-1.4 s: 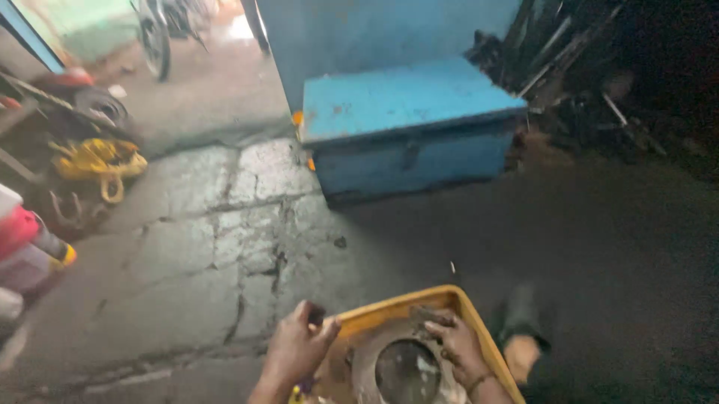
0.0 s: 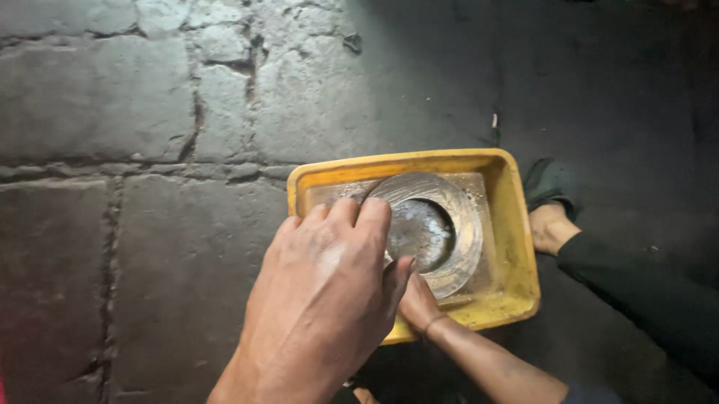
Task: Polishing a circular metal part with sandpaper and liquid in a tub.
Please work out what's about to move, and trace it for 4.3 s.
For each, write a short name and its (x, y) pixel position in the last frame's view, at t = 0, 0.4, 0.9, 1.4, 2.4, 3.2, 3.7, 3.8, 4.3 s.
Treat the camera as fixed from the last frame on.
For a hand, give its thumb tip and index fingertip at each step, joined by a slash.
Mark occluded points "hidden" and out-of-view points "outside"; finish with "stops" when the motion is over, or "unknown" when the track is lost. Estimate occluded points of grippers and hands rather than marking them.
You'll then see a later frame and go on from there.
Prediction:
small dark piece of sandpaper: hidden hidden hidden hidden (440, 271) (468, 252) (429, 282) (420, 287) (472, 250)
left hand: (405, 265)/(372, 235) (395, 257)/(364, 233) (393, 247)/(365, 211) (387, 243)/(359, 217) (393, 247)/(361, 212) (386, 253)/(350, 228) (385, 251)/(350, 228) (386, 252)/(348, 228) (388, 249)/(358, 221)
right hand: (386, 280)/(386, 265) (378, 263)/(387, 240) (364, 248)/(364, 237) (370, 224)/(373, 227) (428, 280)/(437, 275) (459, 266)/(461, 255) (442, 289)/(439, 280) (443, 289)/(437, 281) (464, 269)/(460, 265)

